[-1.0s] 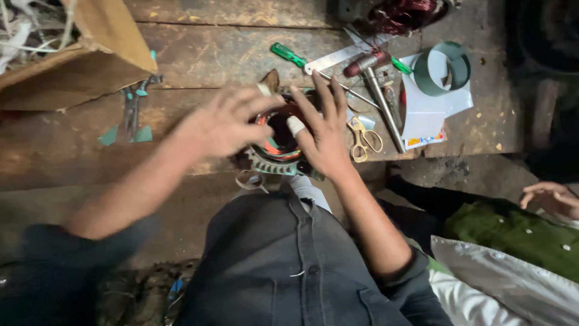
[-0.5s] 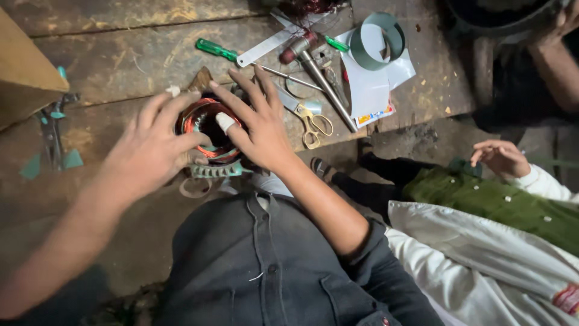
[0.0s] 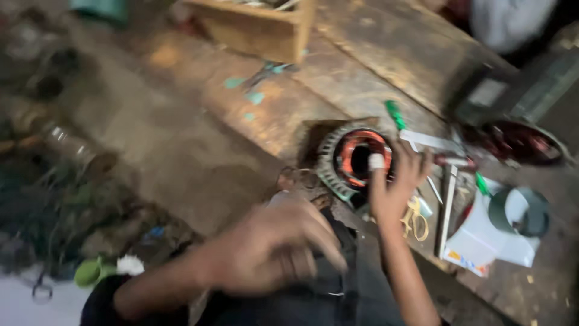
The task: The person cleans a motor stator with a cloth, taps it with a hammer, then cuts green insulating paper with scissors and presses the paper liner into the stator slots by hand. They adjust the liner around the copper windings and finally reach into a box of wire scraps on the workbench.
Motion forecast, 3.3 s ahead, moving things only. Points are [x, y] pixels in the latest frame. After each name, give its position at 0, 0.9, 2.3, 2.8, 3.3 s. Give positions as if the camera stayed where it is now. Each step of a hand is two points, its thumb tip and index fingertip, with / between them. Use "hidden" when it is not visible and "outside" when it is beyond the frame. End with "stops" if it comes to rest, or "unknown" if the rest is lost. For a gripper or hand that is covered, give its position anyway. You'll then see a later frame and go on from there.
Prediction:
cardboard box of wire scraps: [249, 27] [249, 27] [293, 28] [366, 12] [367, 8]
left hand: [311, 260]/[323, 253] [247, 39]/outside [196, 72]/[200, 64] [203, 105]/[206, 101] [188, 116]/[201, 105]
right hand: [375, 160]/[391, 141] [375, 160]/[393, 142] [236, 114]/[241, 75] [355, 61]/[359, 51] [320, 71]/[315, 35]

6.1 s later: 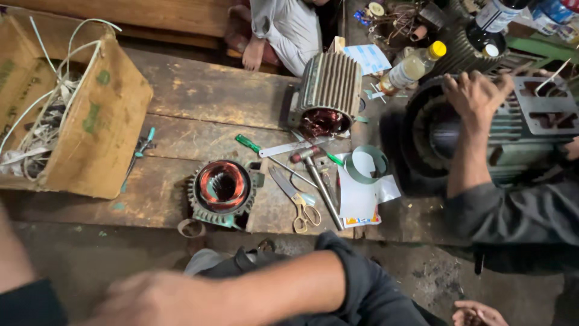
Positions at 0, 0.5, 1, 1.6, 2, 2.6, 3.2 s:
cardboard box of wire scraps: [63, 104] [63, 104] [33, 121] [64, 138] [82, 144] [91, 146] [87, 137]
right hand: outside/[88, 322] [290, 226]/[290, 216] [231, 226]/[230, 206] [127, 188]/[104, 161] [125, 188]/[107, 161] [119, 185]/[100, 159] [75, 210]/[54, 180]

